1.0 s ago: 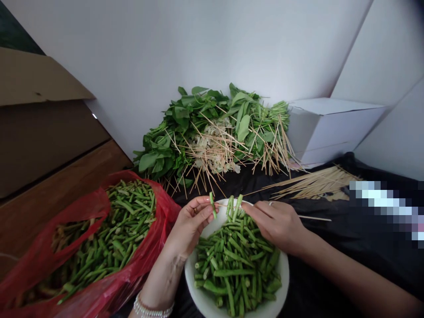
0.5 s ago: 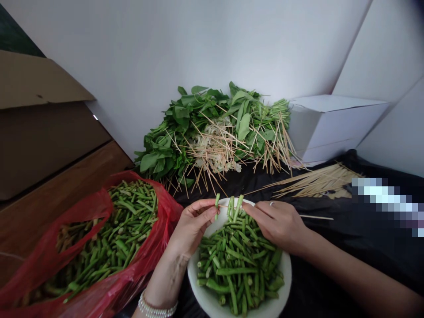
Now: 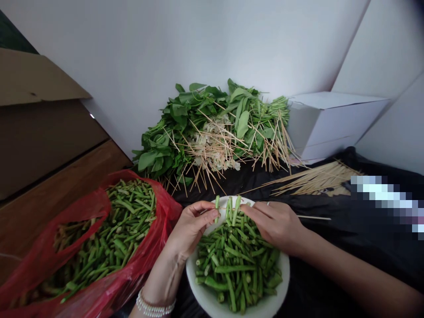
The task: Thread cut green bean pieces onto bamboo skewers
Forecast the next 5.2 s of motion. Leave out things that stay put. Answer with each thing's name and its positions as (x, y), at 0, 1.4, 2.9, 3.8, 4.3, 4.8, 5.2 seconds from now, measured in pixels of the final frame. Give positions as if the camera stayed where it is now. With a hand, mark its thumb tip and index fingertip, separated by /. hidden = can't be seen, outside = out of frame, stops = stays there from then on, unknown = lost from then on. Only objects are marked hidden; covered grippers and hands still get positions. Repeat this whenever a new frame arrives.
bamboo skewer: (272, 213) (276, 203) (273, 211) (275, 203) (274, 206) stops
green bean piece: (217, 208) (231, 195) (226, 207) (232, 195) hidden hidden hidden
green bean piece: hidden (232, 225) (221, 204) (227, 194) (225, 198) (222, 203) (222, 204)
green bean piece: hidden hidden hidden (226, 226) (211, 200) stops
left hand: (220, 212)/(215, 208) (227, 226)/(232, 225) (223, 211)/(223, 206) (230, 228)/(228, 234) (217, 208)/(217, 198) (216, 207)/(213, 200) (214, 206)/(212, 201)
right hand: (256, 215)/(242, 210) (260, 202)/(247, 196) (254, 213)/(242, 207) (259, 202)/(248, 196) (259, 205)/(246, 200) (256, 209)/(243, 203) (255, 211)/(242, 204)

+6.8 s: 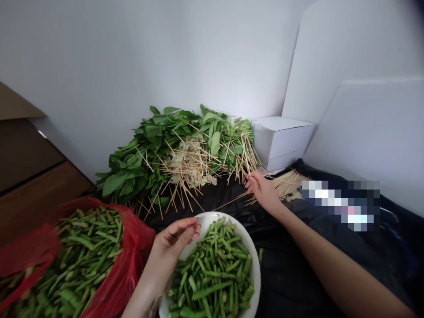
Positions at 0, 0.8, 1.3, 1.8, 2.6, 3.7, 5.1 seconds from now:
bamboo skewer: (250, 168) (251, 149) hidden hidden hidden hidden hidden
bamboo skewer: hidden hidden hidden hidden (280, 182) (285, 249) (234, 221)
left hand: (196, 228)/(197, 221) (205, 235)/(206, 228) (206, 235)/(206, 228) (205, 234)/(205, 228) (201, 234)/(204, 227) (200, 235)/(201, 212) (212, 248)/(214, 239)
right hand: (249, 177)/(246, 180) (249, 150)/(250, 151) (261, 186)/(262, 191) (262, 191)/(259, 193) (269, 189)/(262, 189) (283, 259)/(271, 263) (209, 233)/(208, 242)

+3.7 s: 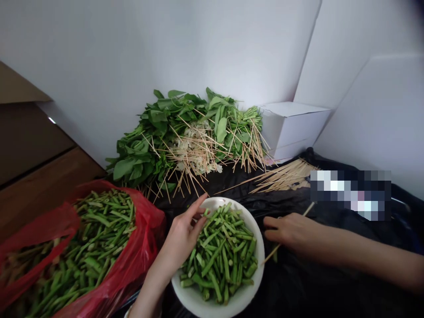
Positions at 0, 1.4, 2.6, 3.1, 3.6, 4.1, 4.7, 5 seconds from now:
bamboo skewer: (289, 233) (241, 205) (238, 210) (240, 212) (245, 247) (257, 202) (256, 207) (257, 211)
left hand: (207, 217)/(207, 196) (218, 229)/(220, 221) (215, 223)/(218, 213) (216, 224)/(220, 218) (202, 212)/(203, 208) (199, 211)/(197, 205) stops
right hand: (286, 242)/(274, 245) (216, 216)/(215, 224) (221, 217)/(211, 207) (222, 219)/(221, 221) (234, 258)/(238, 267) (232, 206)/(222, 206) (233, 208)/(220, 206) (231, 213)/(218, 209)

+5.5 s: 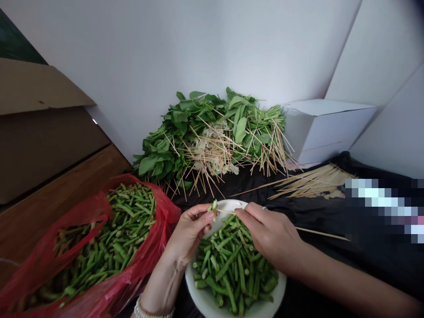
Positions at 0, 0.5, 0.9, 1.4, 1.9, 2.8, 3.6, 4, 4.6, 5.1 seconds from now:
bamboo skewer: (283, 224) (277, 218) (275, 223) (271, 214) (269, 213) (267, 213) (269, 211) (268, 209) (268, 206) (267, 213)
green bean piece: (215, 207) (215, 205) (213, 204) (232, 206) (233, 205) (229, 206) (233, 203) (233, 202) (237, 199) hidden
green bean piece: (210, 209) (203, 206) (203, 209) (197, 212) (204, 201) (206, 200) (229, 202) (229, 201) (232, 198) hidden
left hand: (217, 214)/(214, 209) (213, 209)/(213, 204) (217, 213)/(215, 211) (214, 222)/(211, 198) (215, 209)/(211, 197) (208, 206)/(207, 201) (223, 220)/(224, 216) (230, 246)/(229, 242) (215, 211)/(214, 207) (209, 207)/(207, 201)
right hand: (250, 221)/(237, 213) (248, 214)/(235, 209) (246, 220)/(234, 218) (246, 209)/(237, 206) (245, 211)/(235, 205) (247, 211)/(234, 204) (249, 209)/(238, 203) (251, 207)/(239, 201) (254, 206)/(241, 198) (251, 212)/(237, 205)

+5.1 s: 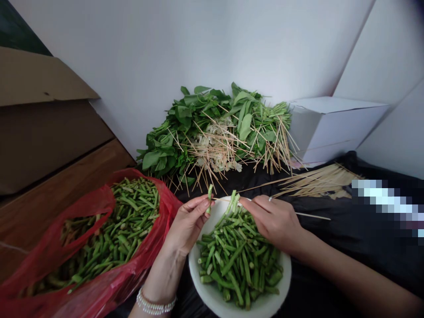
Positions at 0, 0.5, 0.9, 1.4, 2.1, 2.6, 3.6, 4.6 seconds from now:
green bean piece: (209, 197) (212, 198) (228, 200) (231, 195) (231, 196) (234, 192) hidden hidden
green bean piece: hidden hidden hidden hidden hidden hidden (212, 194) (224, 200)
left hand: (213, 202)/(211, 196) (215, 204)/(212, 199) (221, 209)/(223, 205) (218, 222)/(231, 228) (219, 219)/(221, 223) (223, 219)/(228, 217) (213, 201)/(213, 196) (222, 209)/(224, 207)

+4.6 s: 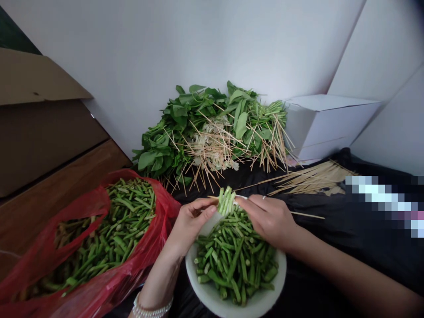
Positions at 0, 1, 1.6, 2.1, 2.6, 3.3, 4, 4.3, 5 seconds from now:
bamboo skewer: (266, 208) (270, 202) (268, 208) (266, 208) (270, 207) (269, 208) (271, 203) (271, 200) (267, 207)
green bean piece: hidden (215, 208) (213, 206) (207, 203) (207, 199) (207, 199) (221, 192) (223, 188) (218, 200)
left hand: (218, 208)/(220, 206) (214, 205)/(210, 191) (212, 203)/(211, 194) (205, 199)/(205, 192) (210, 203)/(205, 191) (209, 202)/(205, 197) (226, 214)/(221, 209) (247, 265)/(239, 258) (209, 201)/(209, 195)
right hand: (250, 207)/(236, 200) (253, 201)/(240, 194) (249, 208)/(236, 202) (248, 209)/(236, 203) (249, 208)/(237, 202) (250, 208)/(236, 202) (253, 202)/(240, 196) (254, 198)/(242, 192) (250, 207)/(237, 201)

